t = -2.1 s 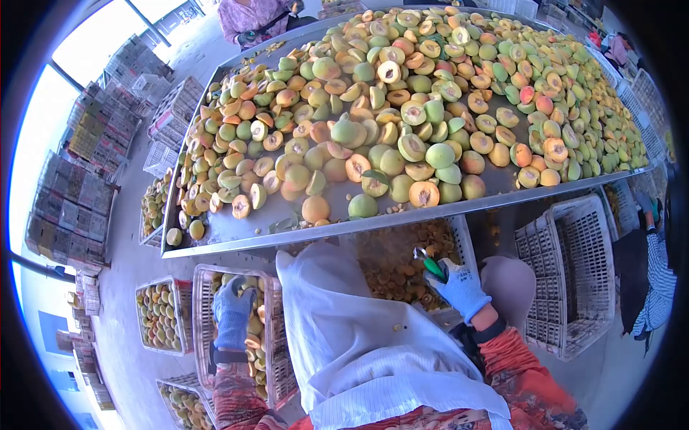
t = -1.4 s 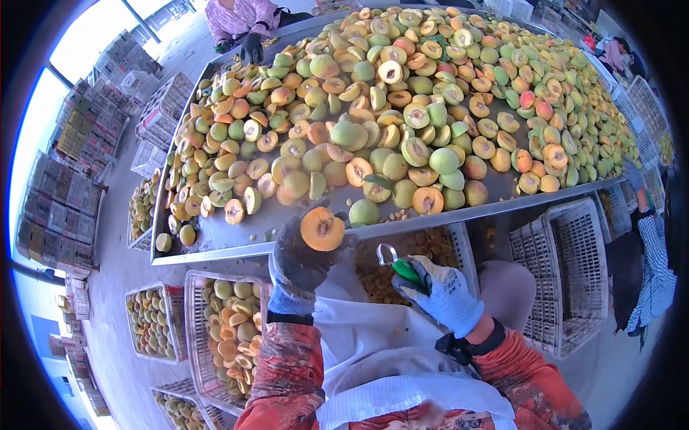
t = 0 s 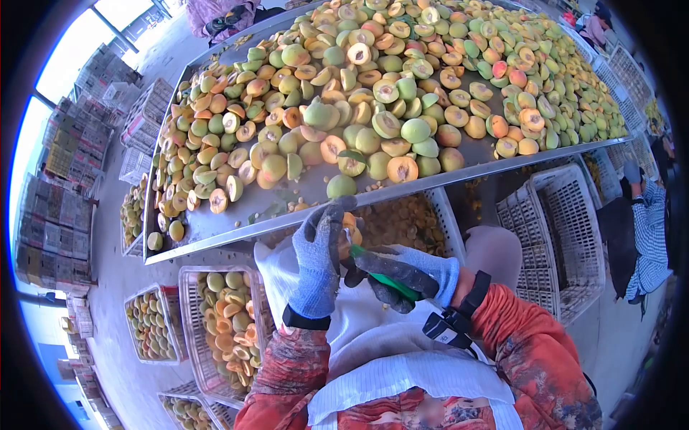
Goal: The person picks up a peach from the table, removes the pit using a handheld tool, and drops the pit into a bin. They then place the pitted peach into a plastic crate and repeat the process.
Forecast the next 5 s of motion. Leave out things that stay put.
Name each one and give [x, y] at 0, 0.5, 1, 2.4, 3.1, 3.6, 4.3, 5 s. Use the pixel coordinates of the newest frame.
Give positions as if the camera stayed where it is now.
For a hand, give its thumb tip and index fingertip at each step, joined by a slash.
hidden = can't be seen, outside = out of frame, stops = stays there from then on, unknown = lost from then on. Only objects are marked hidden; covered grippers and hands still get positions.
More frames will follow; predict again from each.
green-handled pitting tool: [379, 275] [392, 265] [411, 242] [382, 245] [388, 246] [377, 239] [387, 260] [421, 242]
orange peach half: [348, 235] [357, 225] hidden hidden hidden hidden hidden hidden
green peach half: [341, 188] [341, 188] [341, 188] [367, 223] [368, 229] [362, 222] [369, 238] [256, 264]
left hand: [330, 213]/[341, 205] [335, 196]/[351, 194] [252, 246]/[238, 233] [345, 205]/[361, 191] [364, 216]/[371, 194] [343, 198]/[355, 191] [364, 210]/[373, 209] [241, 246]/[254, 238]
right hand: [360, 263]/[360, 280] [398, 247]/[370, 279] [411, 257]/[422, 244] [375, 265]/[390, 248] [383, 270]/[398, 245] [387, 259]/[395, 227] [388, 290]/[382, 275] [416, 267]/[419, 251]

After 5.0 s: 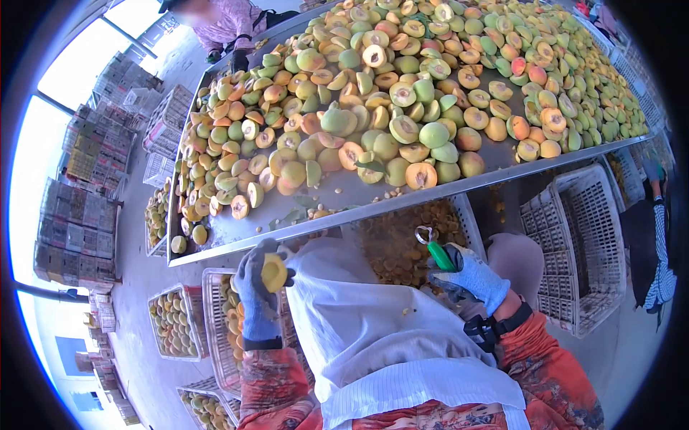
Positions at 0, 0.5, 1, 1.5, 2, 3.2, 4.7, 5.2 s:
green-handled pitting tool: [437, 253] [428, 251] [402, 252] [379, 251] [379, 264] [389, 277] [407, 255] [383, 257]
yellow peach half: [293, 174] [281, 157] [285, 206] [337, 237] [347, 244] [370, 256] [384, 249] [362, 245]
left hand: [258, 255]/[272, 247] [297, 192]/[286, 161] [305, 215]/[296, 193] [319, 227]/[339, 211] [344, 237]/[350, 212] [368, 229]/[380, 224] [374, 237]/[386, 220] [345, 221]/[367, 210]
right hand: [431, 278]/[435, 261] [421, 272]/[431, 260] [395, 275]/[401, 254] [380, 272]/[387, 238] [384, 281]/[386, 253] [382, 306]/[381, 294] [401, 269]/[409, 245] [398, 274]/[397, 246]

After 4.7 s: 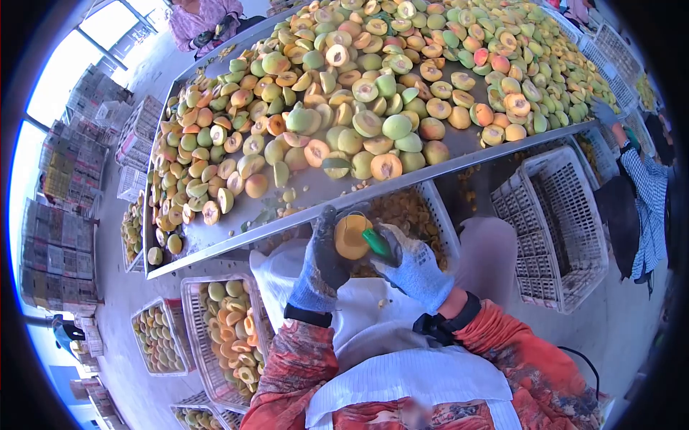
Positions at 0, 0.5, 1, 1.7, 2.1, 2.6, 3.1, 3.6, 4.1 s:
green-handled pitting tool: [376, 242] [353, 247] [326, 273] [403, 226] [384, 233] [358, 254] [371, 263] [358, 268] [369, 271]
yellow peach half: [352, 236] [333, 232] [303, 247] hidden hidden hidden hidden hidden hidden
yellow-green peach half: [281, 174] [281, 174] [281, 174] [295, 170] [296, 209] [331, 245] [345, 249] [343, 234] [351, 249]
left hand: [342, 228]/[353, 210] [312, 214]/[333, 202] [294, 239]/[295, 222] [294, 181]/[280, 168] [288, 211]/[298, 193] [321, 236]/[330, 221] [330, 234]/[334, 224] [328, 222]/[325, 205] [347, 220]/[363, 221]
right hand: [372, 256]/[377, 232] [370, 263]/[366, 234] [338, 286]/[331, 260] [401, 244]/[405, 213] [386, 251]/[387, 222] [360, 275]/[368, 243] [361, 267]/[362, 273] [353, 290]/[359, 251] [368, 300]/[364, 277]

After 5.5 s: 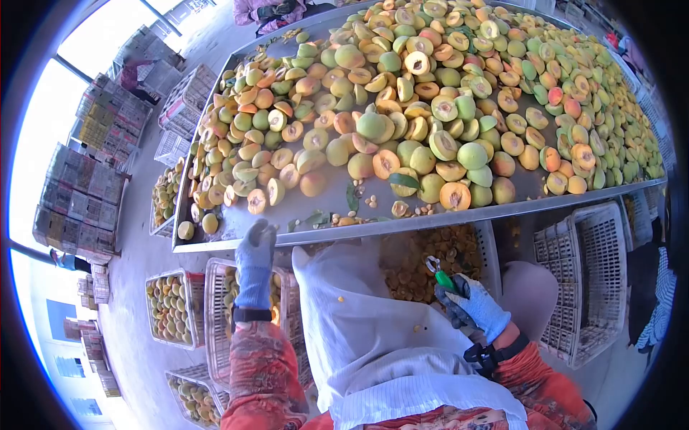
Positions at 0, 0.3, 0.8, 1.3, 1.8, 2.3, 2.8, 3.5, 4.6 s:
green-handled pitting tool: [444, 279] [454, 279] [407, 271] [415, 285] [458, 287] [455, 267] [446, 275] [427, 263] [425, 282]
pink-yellow peach half: [312, 184] [313, 167] [368, 252] [399, 266] [334, 266] hidden hidden hidden hidden
blushed yellow peach half: [361, 166] [361, 166] [361, 166] [361, 166] [361, 166] [361, 166] [338, 202] [400, 246] [412, 251]
left hand: [273, 233]/[263, 226] [327, 178]/[304, 169] [349, 227]/[373, 221] [388, 244]/[396, 234] [317, 250]/[330, 240] [364, 184]/[351, 157] [347, 217]/[338, 184] [387, 223]/[408, 216] [401, 230]/[405, 222]
right hand: [443, 296]/[445, 292] [450, 296]/[452, 291] [407, 290]/[418, 257] [405, 309]/[421, 279] [461, 288]/[444, 303] [450, 281]/[462, 268] [440, 292]/[453, 279] [425, 282]/[441, 248] [430, 304]/[438, 271]

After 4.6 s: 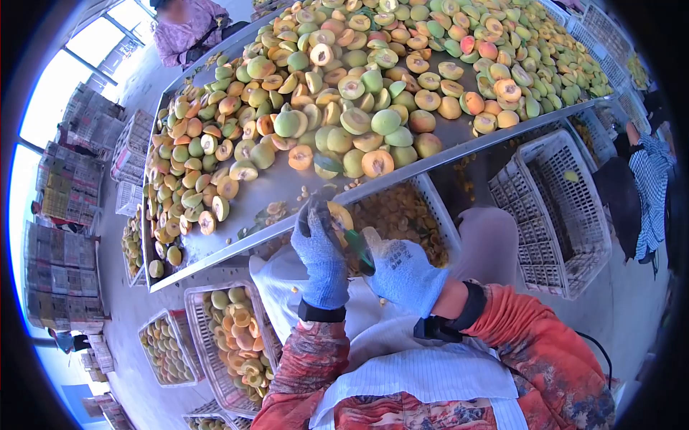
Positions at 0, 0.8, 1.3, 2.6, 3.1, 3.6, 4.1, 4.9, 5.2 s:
green-handled pitting tool: [357, 247] [392, 224] [370, 234] [392, 240] [406, 224] [332, 235] [334, 248] [377, 245] [402, 235]
blushed yellow peach half: [340, 223] [317, 222] [338, 220] hidden hidden hidden hidden hidden hidden
orange peach half: [300, 157] [300, 157] [300, 157] [300, 157] [302, 156] [310, 223] [302, 226] [339, 210] hidden
left hand: [316, 204]/[321, 197] [291, 200]/[317, 189] [337, 219]/[329, 192] [219, 281]/[217, 276] [308, 161]/[301, 158] [284, 208]/[306, 196] [298, 214]/[303, 195] [335, 203]/[338, 191] [226, 291]/[216, 278]
right hand: [369, 268]/[368, 234] [389, 253]/[371, 246] [363, 236]/[362, 227] [390, 253]/[391, 227] [404, 239]/[408, 214] [337, 257]/[343, 227] [337, 266]/[337, 255] [386, 222]/[368, 263] [395, 241]/[406, 241]

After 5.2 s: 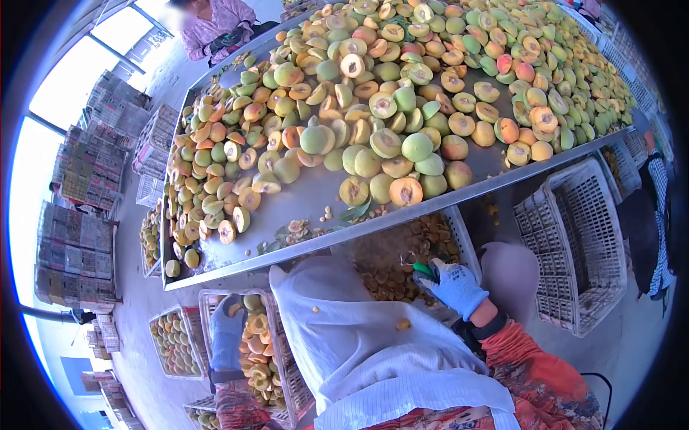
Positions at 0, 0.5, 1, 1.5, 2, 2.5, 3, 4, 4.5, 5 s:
green-handled pitting tool: [423, 270] [425, 265] [361, 272] [379, 321] [379, 301] [369, 307] [378, 305] [427, 262] [380, 253] [375, 282]
yellow-green peach half: [353, 191] [354, 190] [334, 263] [338, 287] [357, 281] [349, 280] [362, 282] hidden hidden hidden
golden peach half: hidden hidden hidden hidden hidden hidden hidden hidden [357, 248] [354, 265]
left hand: [242, 306]/[233, 292] [352, 194]/[345, 182] [320, 246]/[335, 232] [323, 261]/[337, 243] [343, 257]/[356, 242] [327, 256]/[353, 249] [352, 252]/[365, 254] [380, 166]/[362, 140] [351, 241]/[360, 224] [331, 247]/[349, 238]
right hand: [416, 276]/[426, 276] [424, 281]/[428, 264] [363, 293]/[376, 269] [372, 298]/[364, 322] [372, 325]/[370, 306] [357, 335]/[357, 312] [374, 323]/[381, 298] [425, 280]/[436, 259] [373, 276]/[382, 239] [379, 302]/[381, 265]

